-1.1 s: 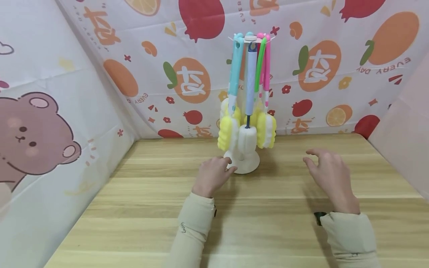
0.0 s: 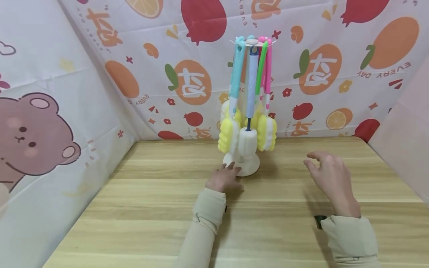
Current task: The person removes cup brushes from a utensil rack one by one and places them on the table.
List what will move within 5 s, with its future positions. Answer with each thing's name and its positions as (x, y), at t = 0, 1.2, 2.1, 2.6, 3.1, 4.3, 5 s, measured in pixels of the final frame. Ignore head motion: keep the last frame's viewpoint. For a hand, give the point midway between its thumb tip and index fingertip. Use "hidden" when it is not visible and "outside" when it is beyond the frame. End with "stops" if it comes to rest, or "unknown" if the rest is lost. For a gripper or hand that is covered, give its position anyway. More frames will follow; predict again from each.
right hand: (296, 159) (297, 160) (300, 142) (278, 137) (270, 136) (261, 129) (261, 116)

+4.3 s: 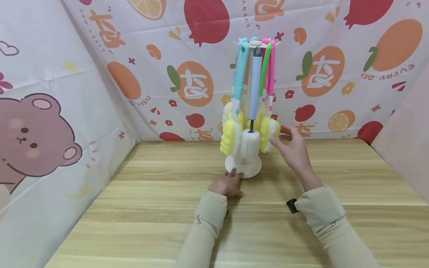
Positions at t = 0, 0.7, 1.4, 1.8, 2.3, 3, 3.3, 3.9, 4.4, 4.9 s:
pink-handled sponge cup brush: (271, 99) (271, 99) (270, 99) (270, 99) (271, 99) (275, 97) (275, 98) (278, 98) stops
right hand: (264, 131) (264, 118) (258, 112) (256, 108) (256, 107) (259, 102) (260, 104) (262, 104) (265, 104) (265, 105)

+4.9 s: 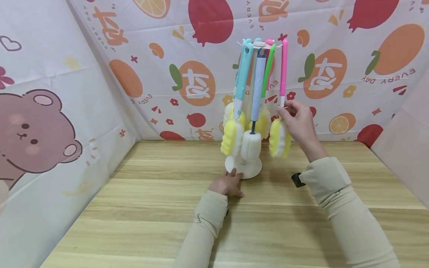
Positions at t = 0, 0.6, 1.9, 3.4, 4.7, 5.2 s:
pink-handled sponge cup brush: (282, 100) (293, 102) (293, 117) (302, 128) (313, 141) (316, 143)
right hand: (268, 106) (277, 108) (281, 122) (290, 132) (300, 142) (303, 145)

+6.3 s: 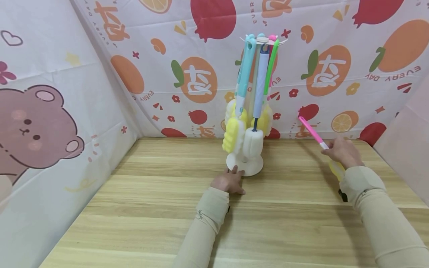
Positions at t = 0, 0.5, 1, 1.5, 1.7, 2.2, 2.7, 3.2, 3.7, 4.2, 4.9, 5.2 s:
pink-handled sponge cup brush: (327, 150) (333, 154) (339, 160) (343, 164) (344, 165) (353, 174) stops
right hand: (315, 153) (320, 156) (326, 163) (329, 168) (331, 170) (339, 176) (339, 176) (338, 177) (336, 176) (329, 157) (324, 135) (321, 131)

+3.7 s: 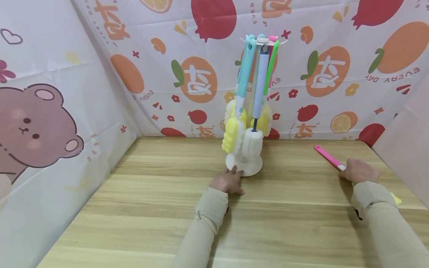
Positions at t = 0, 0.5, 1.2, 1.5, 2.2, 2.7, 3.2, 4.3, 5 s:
right hand: (335, 177) (328, 157) (324, 136) (320, 131) (313, 126) (310, 123) (304, 121) (294, 116) (283, 114)

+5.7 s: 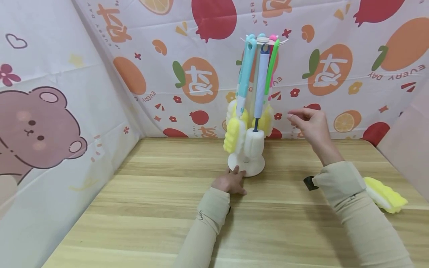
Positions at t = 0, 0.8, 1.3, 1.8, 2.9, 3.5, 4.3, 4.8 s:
green-handled sponge cup brush: (267, 92) (267, 92) (267, 92) (267, 92) (267, 94) (276, 94) (279, 96) (281, 97)
right hand: (277, 114) (264, 112) (258, 111) (255, 109) (253, 101) (262, 102) (266, 105) (268, 106)

